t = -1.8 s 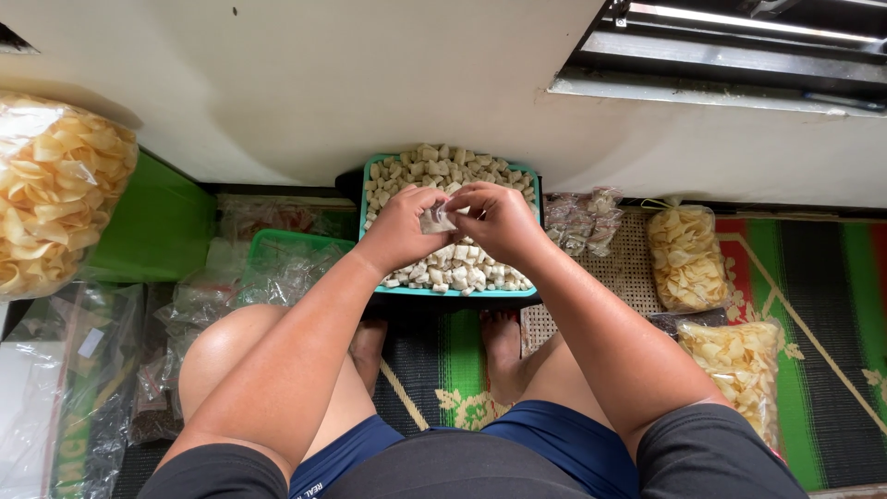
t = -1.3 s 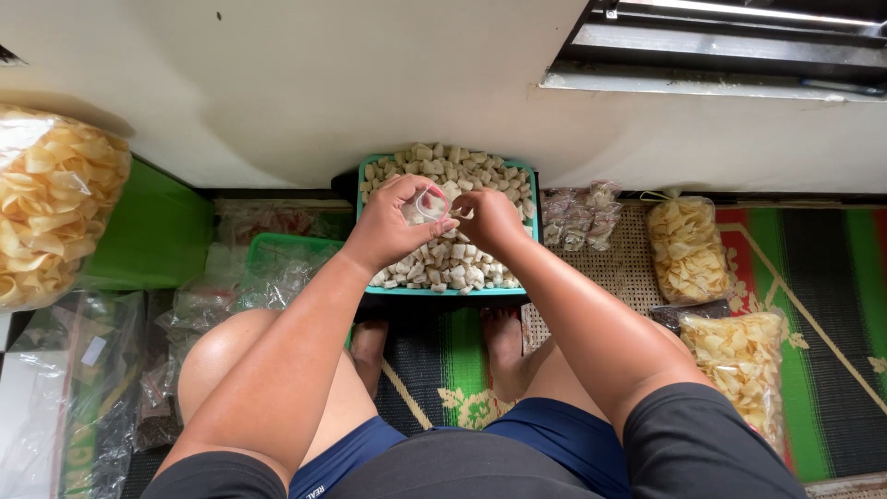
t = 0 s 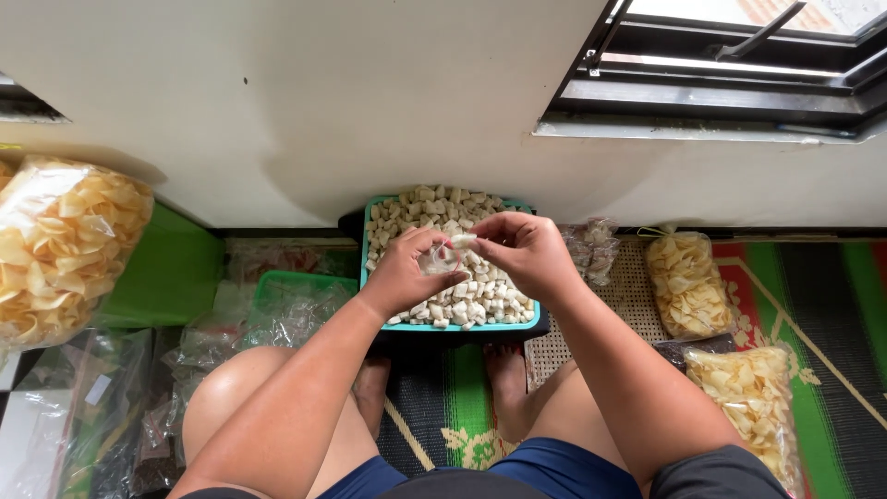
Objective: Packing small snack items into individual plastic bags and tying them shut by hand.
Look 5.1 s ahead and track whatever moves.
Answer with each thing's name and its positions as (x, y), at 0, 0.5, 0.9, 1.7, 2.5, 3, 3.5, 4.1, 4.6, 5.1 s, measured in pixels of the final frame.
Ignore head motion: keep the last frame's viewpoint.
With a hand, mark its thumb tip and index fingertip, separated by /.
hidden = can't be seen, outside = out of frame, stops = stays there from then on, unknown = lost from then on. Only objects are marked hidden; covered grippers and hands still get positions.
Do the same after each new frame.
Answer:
small clear plastic snack bag: (439, 259) (440, 268) (440, 271) (429, 255) (422, 252) (429, 254) (436, 257) (438, 263) stops
pale square snack piece: (463, 241) (450, 261) hidden hidden hidden hidden hidden hidden hidden hidden
pale square snack piece: hidden hidden hidden hidden hidden (457, 227) (453, 249) hidden hidden hidden
left hand: (468, 278)/(453, 251) (470, 282)/(459, 255) (467, 284)/(458, 264) (456, 268)/(444, 247) (450, 269)/(437, 244) (454, 272)/(443, 244) (463, 271)/(444, 247) (460, 281)/(449, 253) (453, 282)/(446, 259) (454, 286)/(445, 269)
right hand: (474, 247)/(472, 235) (463, 263)/(463, 253) (449, 274)/(450, 265) (464, 241)/(453, 235) (465, 257)/(463, 244) (462, 235)/(464, 230) (464, 252)/(466, 241) (459, 259)/(450, 250) (454, 265)/(453, 253) (447, 266)/(443, 258)

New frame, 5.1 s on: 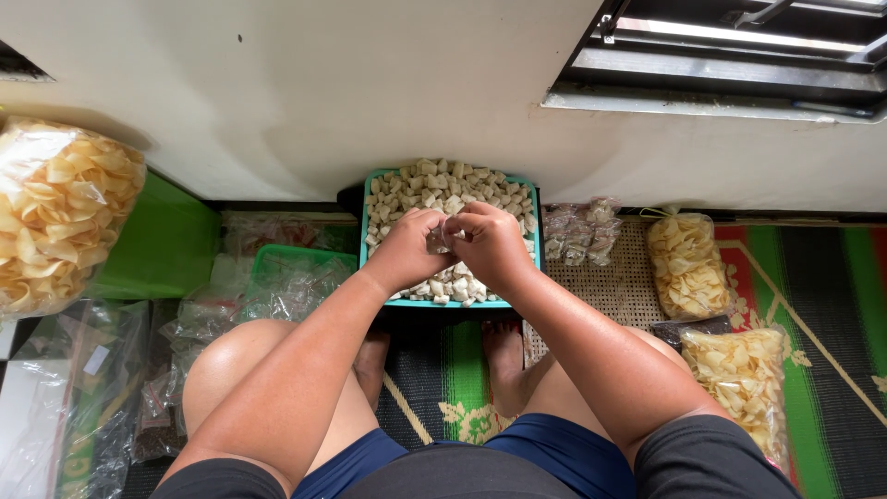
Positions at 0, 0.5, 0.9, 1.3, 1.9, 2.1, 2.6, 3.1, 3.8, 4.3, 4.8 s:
small clear plastic snack bag: (439, 240) (441, 241) (437, 233) (416, 214) (410, 218) (413, 219) (421, 221) (434, 232) (439, 244) (429, 228) (419, 224)
pale square snack piece: hidden hidden hidden hidden hidden hidden (452, 206) (449, 225) hidden hidden hidden
left hand: (457, 260)/(448, 242) (457, 261)/(450, 244) (460, 252)/(448, 235) (444, 230)/(431, 214) (436, 234)/(426, 216) (435, 237)/(423, 217) (447, 240)/(432, 217) (458, 247)/(444, 223) (458, 256)/(453, 238) (455, 241)/(443, 223) (448, 236)/(435, 216)
right hand: (450, 239)/(447, 230) (450, 237)/(448, 231) (452, 233)/(442, 226) (463, 212)/(459, 203) (446, 240)/(444, 231) (449, 225)/(449, 218) (457, 211)/(454, 198) (460, 230)/(459, 220) (452, 241)/(454, 238) (465, 209)/(460, 205) (468, 233)/(466, 224)

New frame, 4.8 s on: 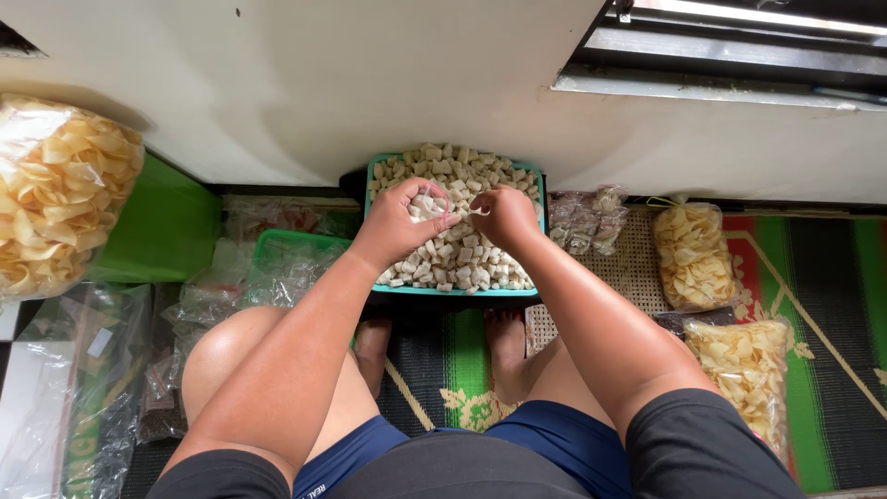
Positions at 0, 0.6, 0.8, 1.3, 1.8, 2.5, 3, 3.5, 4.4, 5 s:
small clear plastic snack bag: (425, 208) (423, 208) (428, 211) (444, 226) (447, 227) (452, 244) (451, 245) (446, 236) (423, 218) (429, 224)
pale square snack piece: hidden (461, 199) (457, 196) (460, 228) hidden hidden hidden hidden hidden hidden
left hand: (455, 221)/(442, 200) (444, 229)/(437, 201) (448, 231)/(443, 204) (461, 245)/(454, 216) (469, 237)/(459, 217) (480, 273)/(470, 247) (482, 270)/(469, 250) (474, 258)/(461, 242) (443, 239)/(440, 212) (448, 244)/(443, 216)
right hand: (474, 219)/(473, 210) (466, 207)/(465, 201) (465, 202)/(466, 194) (469, 229)/(469, 222) (467, 230)/(469, 229) (465, 250)/(461, 244) (464, 257)/(462, 253) (465, 240)/(454, 242) (487, 241)/(481, 230) (469, 218)/(469, 203)

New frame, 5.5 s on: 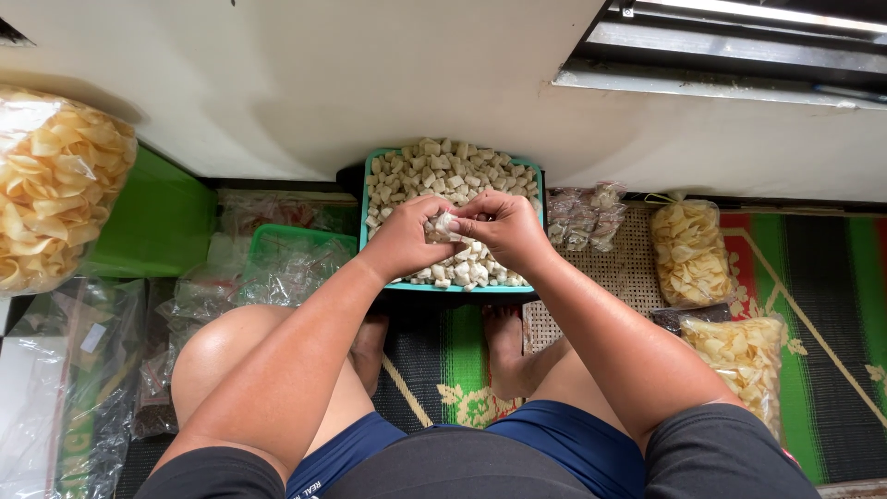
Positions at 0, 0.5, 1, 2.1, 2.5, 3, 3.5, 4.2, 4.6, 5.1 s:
small clear plastic snack bag: (442, 229) (442, 232) (444, 246) (447, 254) (445, 263) (441, 252) (443, 244) (473, 240) (605, 194) (636, 197)
left hand: (462, 247)/(456, 218) (464, 249)/(446, 232) (459, 234)/(459, 227) (462, 251)/(457, 233) (457, 256)/(449, 237) (454, 232)/(446, 224) (450, 222)/(439, 219) (458, 220)/(461, 217) (435, 262)/(429, 255) (443, 246)/(432, 250)
right hand: (448, 227)/(455, 213) (449, 235)/(448, 222) (462, 235)/(453, 222) (471, 246)/(460, 240) (475, 247)/(460, 250) (459, 238)/(455, 240) (450, 226)/(451, 218) (473, 219)/(476, 218) (613, 174)/(618, 177) (625, 209)/(629, 217)

